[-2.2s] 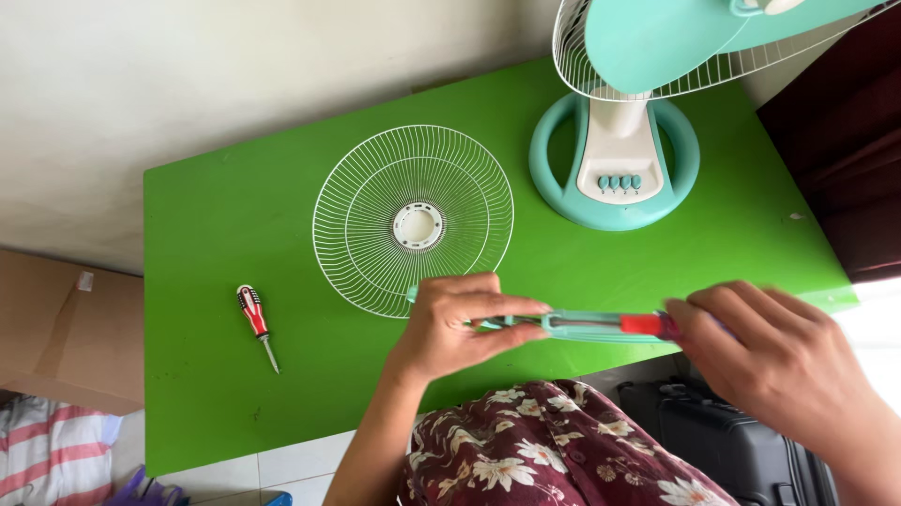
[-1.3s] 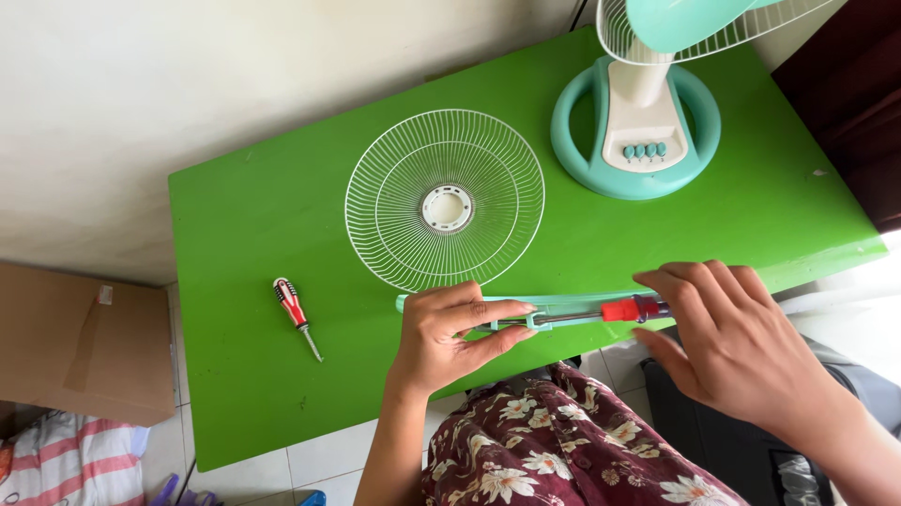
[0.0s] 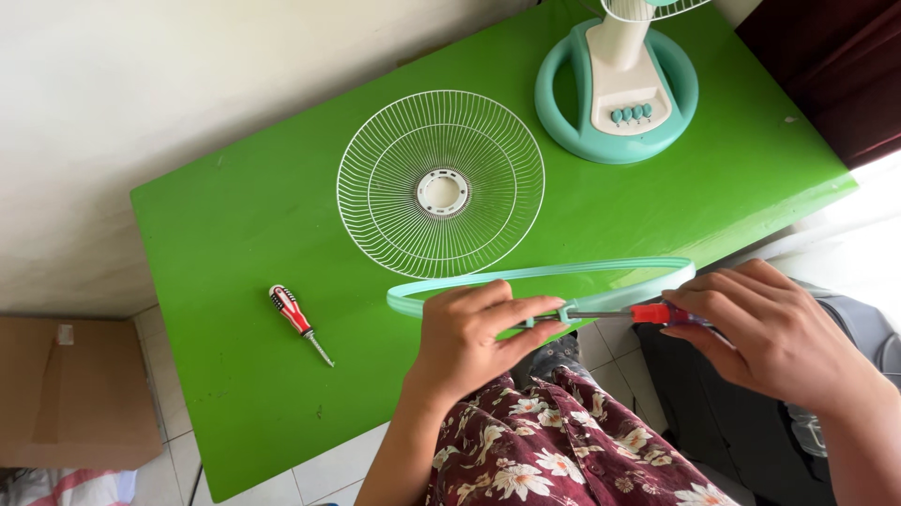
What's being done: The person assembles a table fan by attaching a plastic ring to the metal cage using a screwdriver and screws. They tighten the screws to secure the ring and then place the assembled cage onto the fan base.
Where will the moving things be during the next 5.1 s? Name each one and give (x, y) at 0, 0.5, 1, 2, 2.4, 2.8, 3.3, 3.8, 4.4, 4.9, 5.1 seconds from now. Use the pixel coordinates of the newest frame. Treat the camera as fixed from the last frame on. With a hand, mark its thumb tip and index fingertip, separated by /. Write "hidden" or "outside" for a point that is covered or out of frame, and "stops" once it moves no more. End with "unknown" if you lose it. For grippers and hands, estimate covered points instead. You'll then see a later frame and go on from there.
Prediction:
teal plastic ring: (543, 290) (503, 281) (531, 283) (530, 303) (540, 343) (573, 339) (701, 298) (657, 273) (698, 272) (677, 278) (683, 275)
screwdriver with purple and red handle: (650, 313) (685, 300) (665, 302) (587, 285) (665, 264) (631, 325) (743, 268) (729, 217) (764, 181) (719, 205) (692, 230)
small metal screw: (549, 318) hidden hidden hidden (516, 284) (604, 274) (789, 224) (749, 179) (790, 192) (822, 202) (814, 209)
left hand: (562, 327)/(557, 301) (601, 322)/(591, 295) (575, 319)/(570, 293) (496, 303)/(493, 280) (496, 290)/(504, 275) (588, 283)/(595, 251) (759, 399)/(757, 232) (707, 288)/(710, 202) (756, 250)/(747, 186) (706, 245)/(699, 203) (673, 261)/(665, 214)
right hand: (678, 341)/(686, 306) (703, 311)/(713, 284) (690, 316)/(686, 282) (645, 292)/(614, 272) (666, 297)/(654, 262) (647, 348)/(603, 314) (734, 296)/(726, 253) (742, 239)/(714, 210) (771, 215)/(840, 138) (791, 234)/(806, 193) (791, 234)/(801, 198)

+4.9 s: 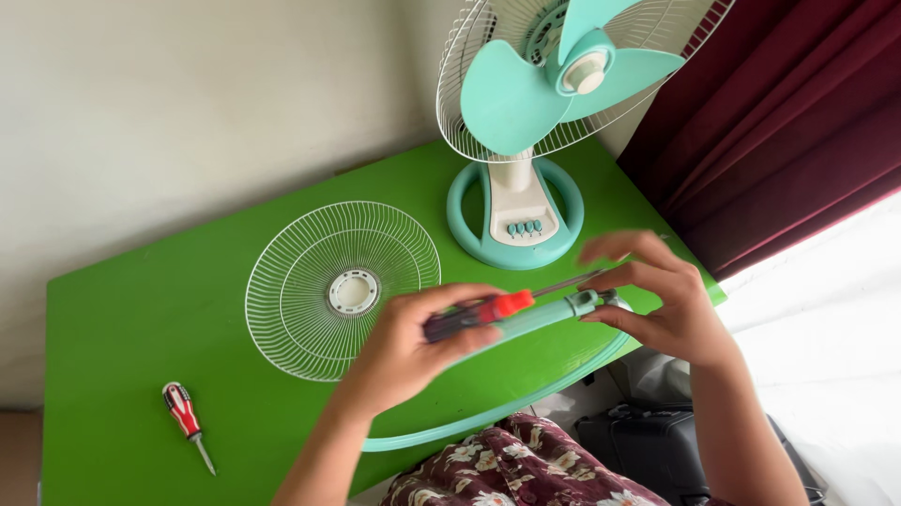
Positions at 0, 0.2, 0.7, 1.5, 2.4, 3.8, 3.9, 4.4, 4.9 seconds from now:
teal plastic ring: (493, 368) (495, 366) (518, 318) (488, 325) (479, 316) (531, 318) (530, 319) (517, 335) (472, 352)
screwdriver with purple and red handle: (512, 304) (483, 327) (480, 337) (468, 354) (460, 347) (494, 305) (491, 306) (464, 337) (416, 371)
small metal screw: (607, 297) (607, 302) (572, 307) (550, 327) (528, 325) (576, 318) (576, 318) (544, 343) (509, 370)
left hand: (499, 340)/(503, 301) (468, 355)/(460, 314) (467, 367)/(460, 322) (451, 367)/(410, 375) (441, 362)/(423, 344) (486, 327)/(459, 291) (472, 317)/(452, 308) (450, 358)/(428, 337) (396, 388)/(386, 358)
right hand: (592, 324)/(592, 289) (594, 324)/(596, 292) (578, 330)/(569, 294) (555, 340)/(548, 316) (532, 336)/(524, 315) (568, 326)/(576, 306) (568, 325)/(579, 304) (544, 347)/(552, 326) (507, 382)/(510, 357)

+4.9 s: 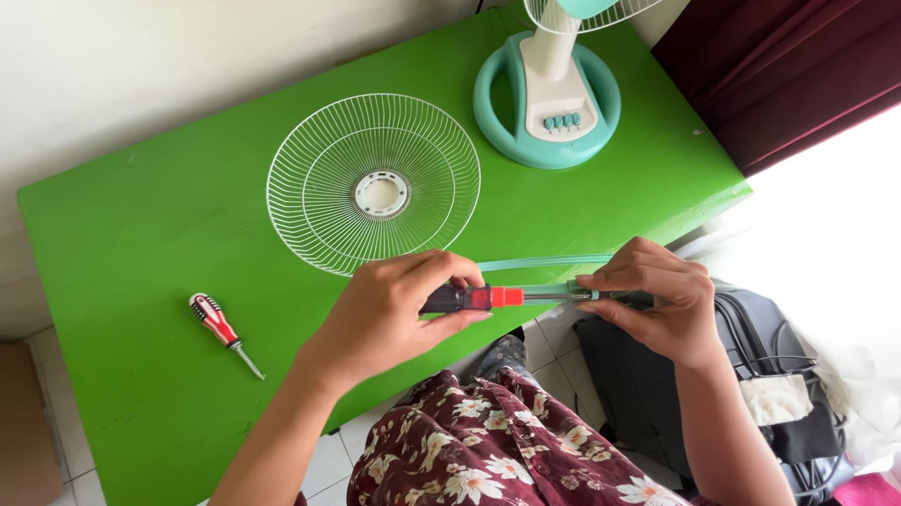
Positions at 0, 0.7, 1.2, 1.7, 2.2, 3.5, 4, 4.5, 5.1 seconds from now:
teal plastic ring: (542, 277) (546, 271) (545, 262) (544, 262) (526, 263) (527, 255) (527, 254) (540, 253) (559, 250)
screwdriver with purple and red handle: (507, 297) (519, 299) (527, 296) (549, 292) (555, 289) (525, 288) (520, 284) (504, 282) (533, 271)
small metal screw: (586, 295) (600, 282) (603, 279) (632, 276) (640, 269) (601, 274) (590, 273) (589, 273) (623, 251)
left hand: (485, 315)/(469, 283) (502, 319)/(483, 287) (507, 322)/(493, 293) (519, 317)/(507, 282) (523, 306)/(518, 282) (518, 315)/(494, 274) (512, 313)/(477, 285) (486, 300)/(459, 276) (499, 289)/(486, 269)
right hand: (581, 307)/(588, 282) (594, 293)/(603, 271) (605, 288)/(601, 262) (632, 287)/(633, 261) (635, 283)/(641, 254) (594, 286)/(599, 258) (588, 287)/(589, 259) (585, 285)/(588, 263) (616, 263)/(622, 236)

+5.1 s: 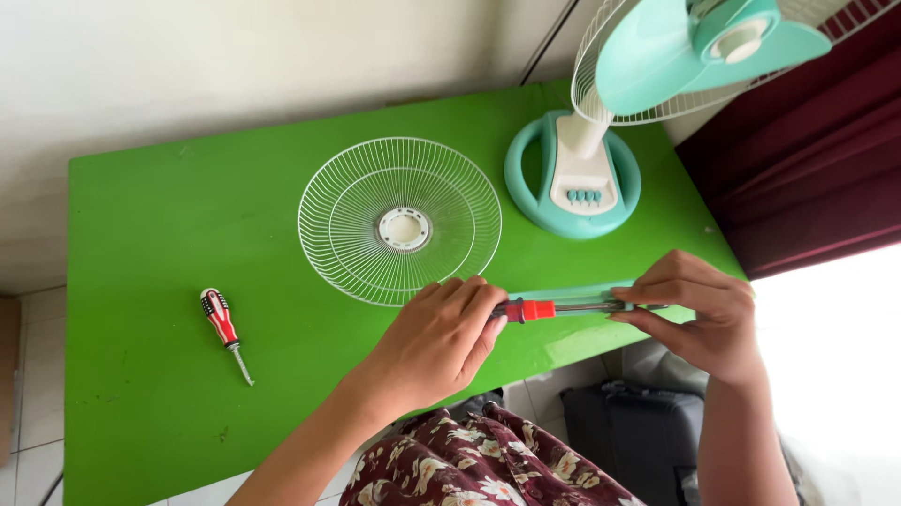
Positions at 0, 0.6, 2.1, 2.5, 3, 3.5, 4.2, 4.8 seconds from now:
teal plastic ring: (563, 297) (511, 239) (483, 270) (485, 260) (466, 258) (460, 270) (457, 257) (455, 257)
screwdriver with purple and red handle: (538, 311) (530, 285) (514, 301) (503, 299) (472, 293) (459, 305) (456, 311) (437, 310)
small metal screw: (621, 306) (606, 256) (565, 261) (557, 268) (534, 283) (526, 301) (524, 295) (507, 302)
left hand: (505, 322)/(496, 302) (488, 315)/(486, 284) (491, 324)/(482, 296) (497, 323)/(474, 296) (448, 302)/(444, 292) (450, 316)/(427, 302) (449, 336)/(425, 313) (424, 327)/(388, 315)
right hand: (613, 317)/(622, 292) (599, 271)/(606, 246) (564, 274)/(561, 256) (558, 280)/(557, 263) (533, 297)/(533, 275) (526, 311)/(528, 288) (521, 306)/(526, 287) (506, 313)/(507, 290)

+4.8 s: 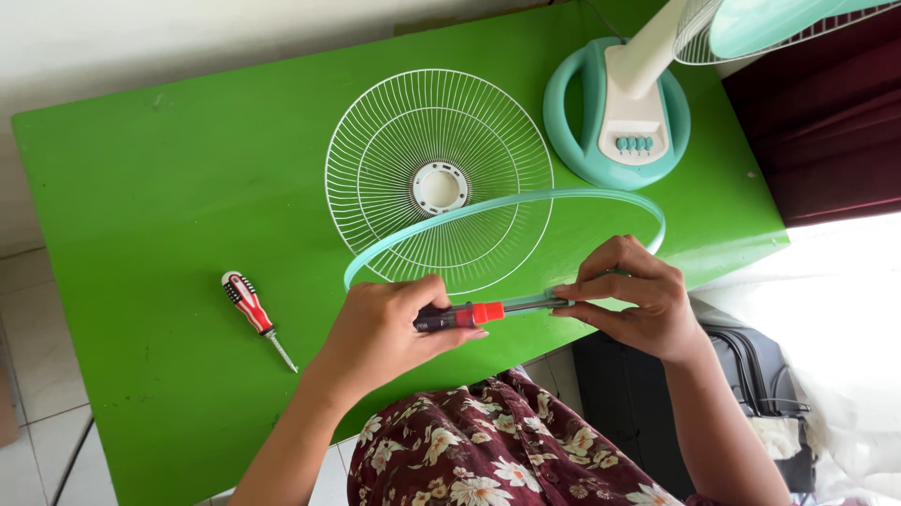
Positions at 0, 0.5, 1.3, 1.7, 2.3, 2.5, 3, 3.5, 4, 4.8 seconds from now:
teal plastic ring: (504, 250) (504, 251) (522, 239) (537, 223) (564, 220) (574, 216) (562, 221) (536, 215) (523, 216) (561, 237)
screwdriver with purple and red handle: (487, 312) (456, 316) (454, 314) (495, 281) (650, 251) (672, 248) (650, 257) (566, 259) (537, 260) (534, 311)
small metal screw: (565, 302) (533, 301) (529, 290) (570, 251) hidden hidden hidden hidden hidden (602, 249)
left hand: (475, 332)/(433, 316) (450, 338)/(413, 318) (458, 338)/(408, 312) (501, 300)/(457, 276) (649, 255)/(617, 244) (675, 262)/(625, 259) (656, 252)/(610, 261) (559, 267)/(523, 278) (530, 287)/(495, 268) (546, 331)/(499, 334)
right hand: (561, 313)/(566, 291) (533, 312)/(534, 289) (532, 302)/(525, 278) (574, 266)/(573, 237) (695, 242)/(709, 217) (717, 242)/(733, 220) (708, 255)/(720, 228) (633, 250)/(640, 221) (596, 236)/(598, 207) (596, 274)/(597, 230)

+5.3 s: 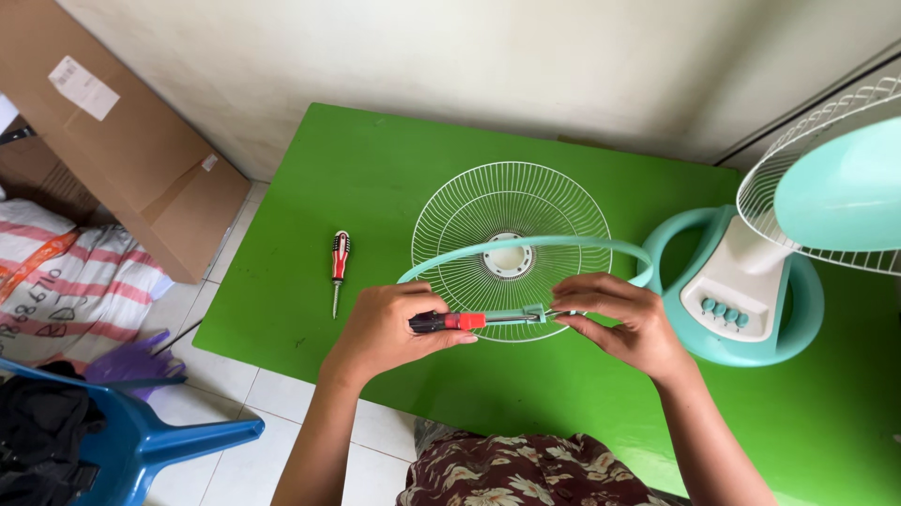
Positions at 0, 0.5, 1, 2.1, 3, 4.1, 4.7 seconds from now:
teal plastic ring: (524, 278) (532, 277) (544, 278) (563, 276) (549, 269) (572, 284) (571, 294)
screwdriver with purple and red handle: (472, 320) (483, 323) (495, 317) (539, 311) (547, 347) (652, 391) (634, 391)
small metal screw: (556, 313) (567, 321) (580, 325) (569, 328) (559, 379) hidden hidden
left hand: (467, 339)/(436, 324) (478, 342)/(447, 314) (488, 329)/(474, 305) (537, 328)/(527, 308) (539, 368)/(535, 368) (655, 406)/(641, 399) (632, 409)/(618, 388)
right hand: (564, 322)/(558, 302) (563, 334)/(570, 308) (579, 341)/(578, 315) (582, 335)/(572, 321) (567, 382)/(564, 370) (645, 423)/(643, 425) (636, 416)/(632, 422)

